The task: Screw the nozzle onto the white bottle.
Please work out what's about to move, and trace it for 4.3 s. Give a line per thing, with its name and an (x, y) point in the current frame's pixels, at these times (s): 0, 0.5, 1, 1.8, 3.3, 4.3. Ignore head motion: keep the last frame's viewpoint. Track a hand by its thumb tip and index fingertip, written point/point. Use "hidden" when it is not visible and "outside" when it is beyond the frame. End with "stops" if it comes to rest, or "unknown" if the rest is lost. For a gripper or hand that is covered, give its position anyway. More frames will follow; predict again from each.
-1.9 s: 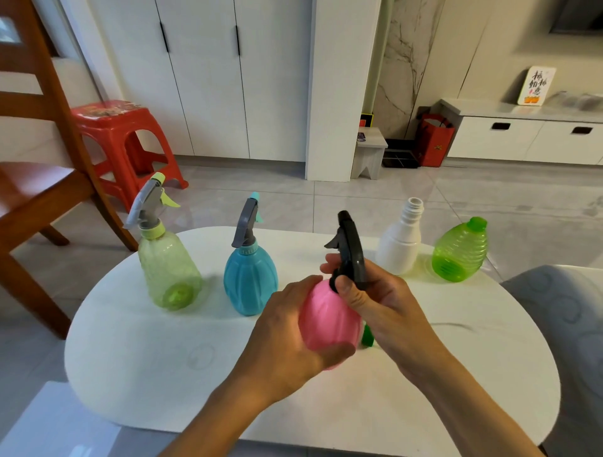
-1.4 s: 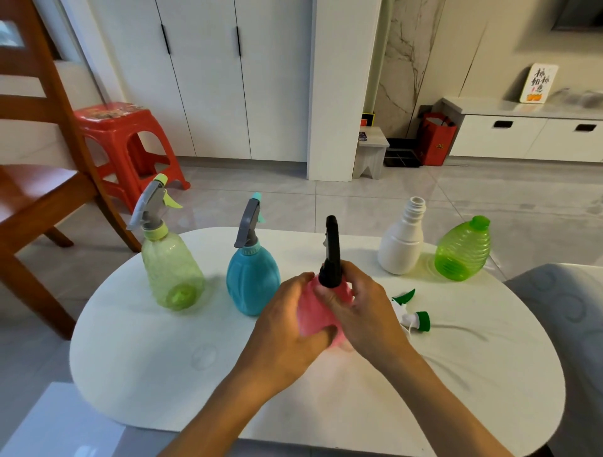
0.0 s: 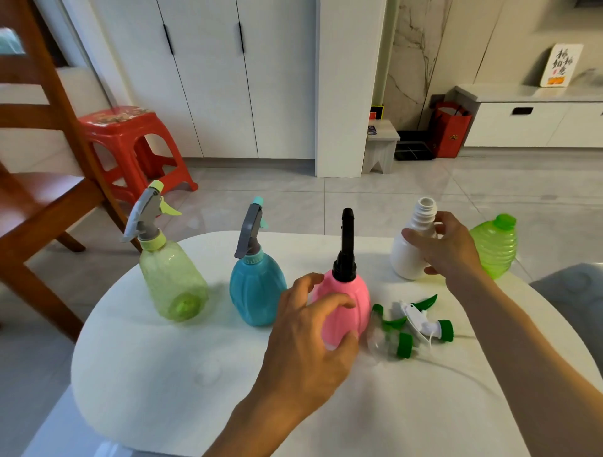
white plastic bottle: (413, 245) (463, 256) (429, 430) (359, 381) (368, 378) (359, 384)
clear spray nozzle with green trigger: (388, 335) (388, 335) (392, 334) (398, 331) (437, 298) (434, 331)
left hand: (357, 332)/(356, 306) (358, 332)/(356, 308) (444, 454)/(425, 336) (384, 417)/(361, 326) (360, 401)/(358, 339) (346, 401)/(360, 330)
right hand: (406, 230)/(423, 219) (449, 229)/(466, 217) (400, 365)/(394, 345) (394, 341)/(398, 320) (408, 331)/(426, 268) (409, 364)/(401, 312)

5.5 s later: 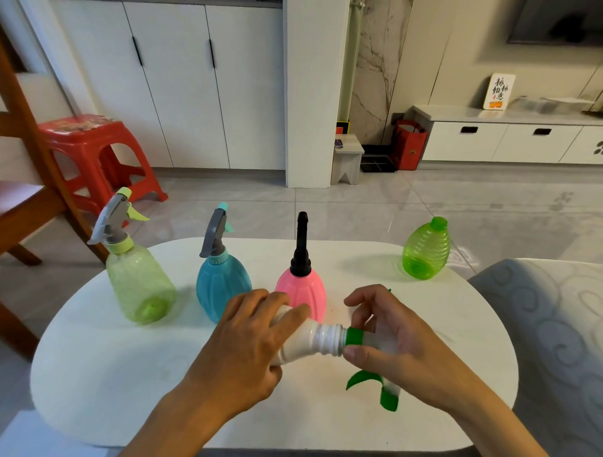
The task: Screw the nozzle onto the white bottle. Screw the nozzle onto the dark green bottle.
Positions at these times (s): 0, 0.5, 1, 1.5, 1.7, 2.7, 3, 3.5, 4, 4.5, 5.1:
white plastic bottle: (297, 340) (300, 343) (299, 345) (302, 346) (303, 344) (339, 388) (342, 371) (348, 333) (363, 302) (365, 290) (373, 282)
clear spray nozzle with green trigger: (382, 367) (384, 374) (381, 377) (384, 380) (386, 378) (388, 266) (386, 254) (400, 251) (382, 240) (384, 227) (386, 227)
left hand: (276, 376)/(302, 314) (278, 380)/(304, 317) (280, 385)/(306, 319) (283, 385)/(309, 320) (285, 386)/(309, 320) (347, 425)/(373, 355) (369, 401)/(370, 337) (360, 372)/(347, 302) (357, 376)/(357, 339) (352, 379)/(352, 336) (350, 369)/(346, 309)
right hand: (343, 349)/(344, 307) (347, 335)/(348, 310) (347, 332)/(344, 315) (348, 341)/(348, 320) (349, 339)/(346, 319) (388, 309)/(353, 279) (390, 298)/(363, 274) (384, 276)/(374, 269) (362, 259)/(379, 243) (357, 260)/(377, 250) (438, 246)/(463, 229)

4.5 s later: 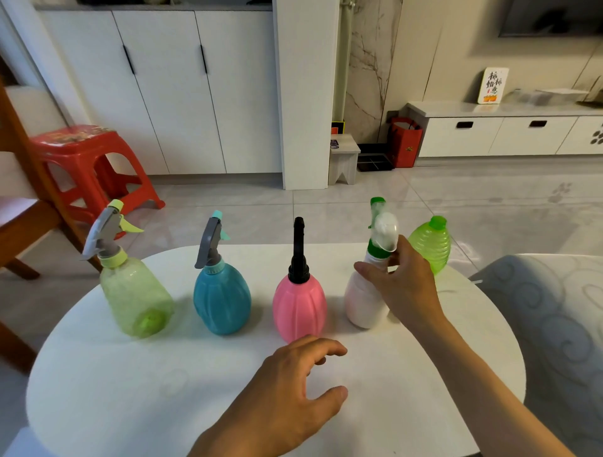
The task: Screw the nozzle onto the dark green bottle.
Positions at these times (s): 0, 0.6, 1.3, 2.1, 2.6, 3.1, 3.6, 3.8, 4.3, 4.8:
ribbed dark green bottle: (432, 244) (432, 244) (423, 241) (383, 369) (362, 344) (364, 366) (375, 359) (377, 363) (354, 364) (348, 361)
white spray nozzle with green trigger: (383, 300) (383, 300) (383, 300) (383, 300) (408, 300) (570, 248) (490, 254) (456, 266) (406, 299) (397, 299)
left hand: (356, 389)/(354, 343) (353, 378)/(347, 316) (339, 369)/(339, 330) (398, 418)/(370, 309) (384, 400)/(358, 307) (382, 408)/(357, 312) (383, 407)/(358, 312) (383, 411)/(363, 313) (358, 398)/(347, 305) (351, 390)/(343, 301)
right hand: (357, 264)/(376, 252) (439, 246)/(463, 228) (415, 234)/(448, 222) (422, 314)/(396, 296) (408, 310)/(405, 293) (551, 259)/(548, 253) (482, 280)/(480, 261) (443, 294)/(457, 241) (390, 339)/(401, 280) (383, 338)/(384, 277)

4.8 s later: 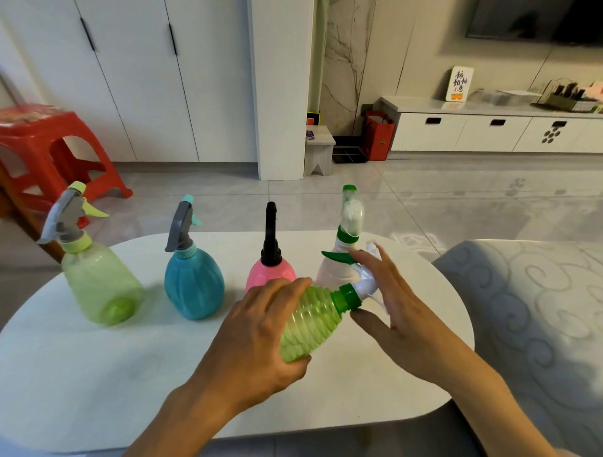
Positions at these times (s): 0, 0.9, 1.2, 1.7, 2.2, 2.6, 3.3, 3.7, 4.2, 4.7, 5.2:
ribbed dark green bottle: (309, 322) (288, 330) (290, 338) (296, 328) (300, 329) (302, 330) (299, 330) (299, 307) (318, 363) (324, 352) (423, 263)
white spray nozzle with green trigger: (361, 276) (353, 315) (355, 325) (364, 325) (367, 350) (371, 353) (368, 352) (372, 266) (378, 247) (373, 240) (460, 205)
left hand: (318, 361)/(312, 279) (289, 374)/(307, 290) (285, 387)/(307, 296) (284, 371)/(306, 290) (277, 370)/(304, 292) (281, 371)/(306, 293) (282, 368)/(304, 292) (314, 360)/(309, 279) (307, 339)/(354, 332) (313, 322)/(348, 308) (326, 337)/(333, 327)
right hand: (348, 314)/(349, 256) (337, 325)/(326, 307) (336, 341)/(322, 313) (331, 322)/(333, 282) (331, 310)/(331, 289) (333, 311)/(331, 288) (328, 327)/(337, 312) (406, 271)/(365, 263) (380, 279)/(344, 255) (382, 273)/(353, 261) (439, 229)/(436, 216)

